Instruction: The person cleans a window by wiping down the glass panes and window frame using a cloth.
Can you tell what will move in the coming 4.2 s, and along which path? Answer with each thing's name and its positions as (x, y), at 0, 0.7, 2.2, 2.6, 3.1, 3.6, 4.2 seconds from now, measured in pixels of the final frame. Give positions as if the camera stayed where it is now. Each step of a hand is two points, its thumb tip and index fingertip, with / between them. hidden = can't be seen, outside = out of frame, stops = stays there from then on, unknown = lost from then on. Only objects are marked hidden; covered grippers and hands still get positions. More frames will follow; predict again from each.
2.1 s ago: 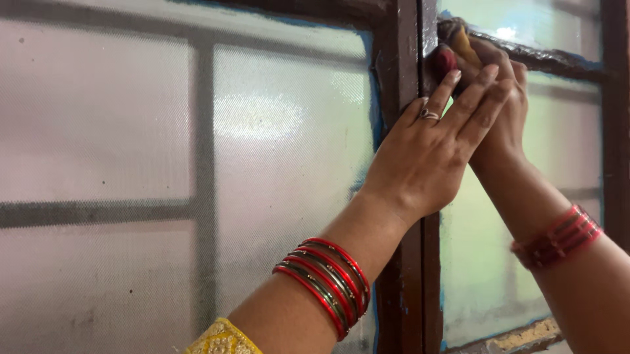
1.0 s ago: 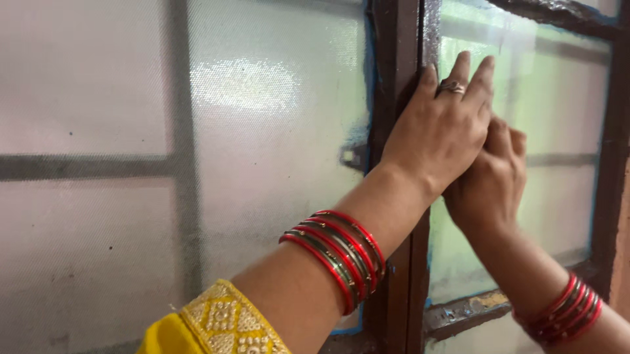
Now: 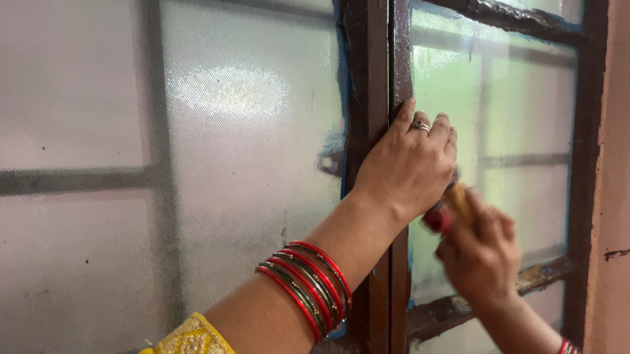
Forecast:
red and yellow patterned cloth: (449, 205) (481, 196) (537, 209) (551, 211) (543, 214) (560, 215) (564, 175)
left hand: (442, 152)/(445, 127) (442, 147)/(441, 128) (464, 214)/(469, 189) (468, 213)/(471, 189) (476, 215)/(467, 211) (495, 195)/(494, 186) (492, 207)/(494, 183)
right hand: (448, 228)/(448, 206) (482, 223)/(484, 201) (526, 229)/(530, 214) (543, 234)/(547, 222) (531, 235)/(537, 224) (546, 230)/(558, 215) (555, 182)/(563, 168)

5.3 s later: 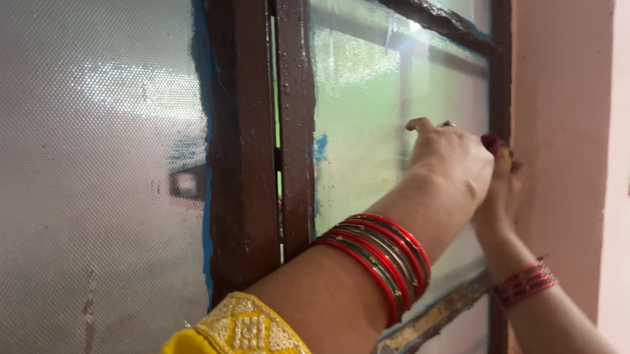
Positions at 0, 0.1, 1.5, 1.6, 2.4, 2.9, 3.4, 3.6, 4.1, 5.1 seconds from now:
red and yellow patterned cloth: (494, 148) (494, 123) (483, 92) (485, 88) (467, 88) (471, 95) (501, 121) (514, 133) (493, 150) (456, 81)
left hand: (463, 187)/(464, 164) (469, 184)/(470, 164) (496, 154)/(501, 139) (493, 157)/(498, 143) (497, 142)/(502, 110) (498, 140)/(492, 113) (503, 135)/(497, 113) (492, 136)/(484, 123) (451, 156)/(447, 150) (386, 119)/(375, 129)
right hand: (495, 154)/(498, 154) (500, 122)/(502, 129) (479, 118)/(488, 108) (478, 117)/(487, 108) (453, 116)/(462, 107) (472, 138)/(482, 131) (475, 140)/(487, 132) (489, 141)/(507, 130) (479, 163)/(497, 148) (454, 115)/(451, 90)

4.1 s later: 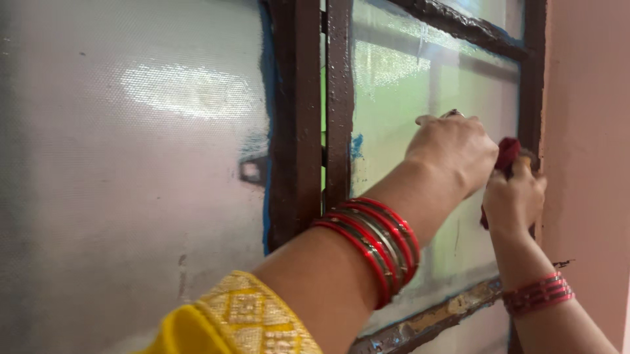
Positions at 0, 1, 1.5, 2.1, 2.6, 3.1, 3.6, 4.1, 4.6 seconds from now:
red and yellow patterned cloth: (511, 159) (476, 95) (487, 137) (449, 168) (497, 167) (423, 190) (509, 205) (465, 212) (417, 44)
left hand: (470, 163)/(466, 158) (413, 129)/(402, 138) (417, 124)/(410, 132) (419, 120)/(412, 123) (415, 119)/(407, 127) (420, 117)/(413, 118) (416, 144)/(411, 152) (434, 197)/(410, 203) (449, 164)/(463, 131)
right hand: (498, 171)/(515, 158) (474, 126)/(472, 104) (479, 161)/(485, 138) (445, 200)/(444, 178) (486, 189)/(494, 166) (421, 220)/(417, 191) (496, 228)/(504, 213) (449, 243)/(459, 221) (369, 107)/(384, 85)

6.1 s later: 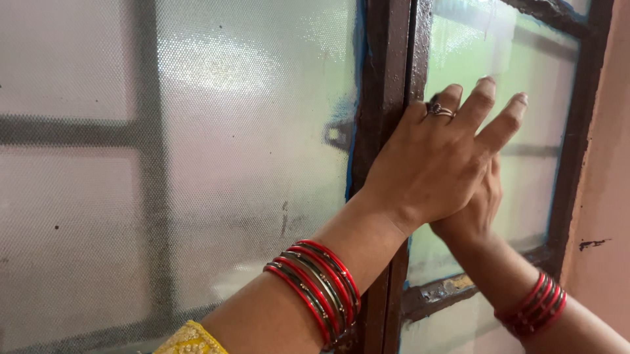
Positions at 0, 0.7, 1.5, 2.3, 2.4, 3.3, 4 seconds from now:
red and yellow patterned cloth: hidden hidden hidden (528, 216) (514, 219) (548, 205) (513, 152)
left hand: (486, 146)/(516, 98) (482, 156)/(508, 114) (476, 191)/(484, 180) (468, 221)/(463, 220) (467, 220)/(463, 218) (507, 177)/(501, 171) (495, 190)/(491, 175)
right hand: (420, 171)/(438, 134) (432, 202)/(436, 185) (428, 244)/(428, 224) (511, 233)/(527, 216) (498, 236)/(515, 217) (531, 225)/(549, 203) (481, 188)/(497, 170)

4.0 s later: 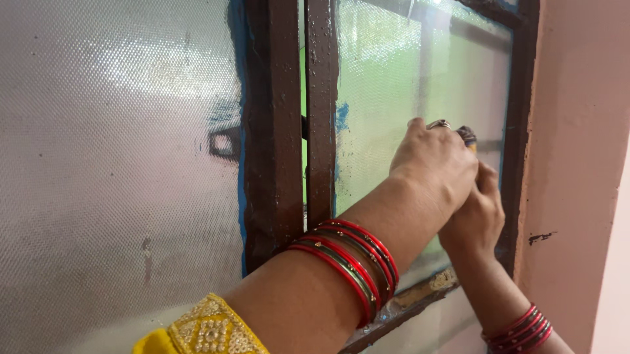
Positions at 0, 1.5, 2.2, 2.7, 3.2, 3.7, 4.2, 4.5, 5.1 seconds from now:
red and yellow patterned cloth: (468, 140) (498, 85) (464, 33) (503, 26) (524, 36) (511, 110) (499, 125) (499, 139) (499, 164)
left hand: (452, 183)/(446, 166) (475, 146)/(468, 107) (492, 131)/(486, 74) (480, 137)/(475, 81) (473, 88)/(461, 76) (454, 99)/(454, 81) (459, 100)/(456, 83) (473, 84)/(460, 63) (465, 82)/(462, 75)
right hand: (438, 183)/(453, 161) (499, 106)/(499, 106) (464, 72)/(463, 61) (497, 50)/(498, 36) (514, 50)/(530, 48) (499, 129)/(508, 120) (489, 134)/(497, 119) (472, 77)/(484, 85) (489, 180)/(499, 165)

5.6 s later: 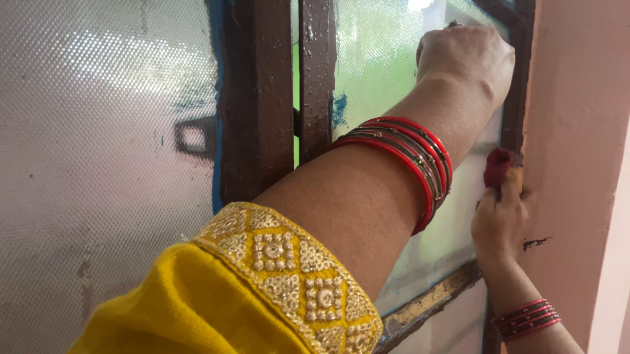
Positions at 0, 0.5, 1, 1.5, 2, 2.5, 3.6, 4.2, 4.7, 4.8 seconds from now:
red and yellow patterned cloth: (503, 170) (492, 158) (498, 175) (459, 121) (444, 98) (492, 82) (411, 29) outside outside outside
left hand: (481, 71)/(476, 62) (484, 69)/(477, 56) (484, 69)/(479, 61) (491, 52)/(469, 59) outside (466, 64)/(439, 29) outside (390, 1)/outside outside outside
right hand: (491, 189)/(505, 167) (483, 179)/(496, 159) (483, 191)/(500, 174) (430, 115)/(484, 74) (472, 46)/(479, 17) (499, 4)/outside (382, 39)/outside (381, 16)/outside outside outside

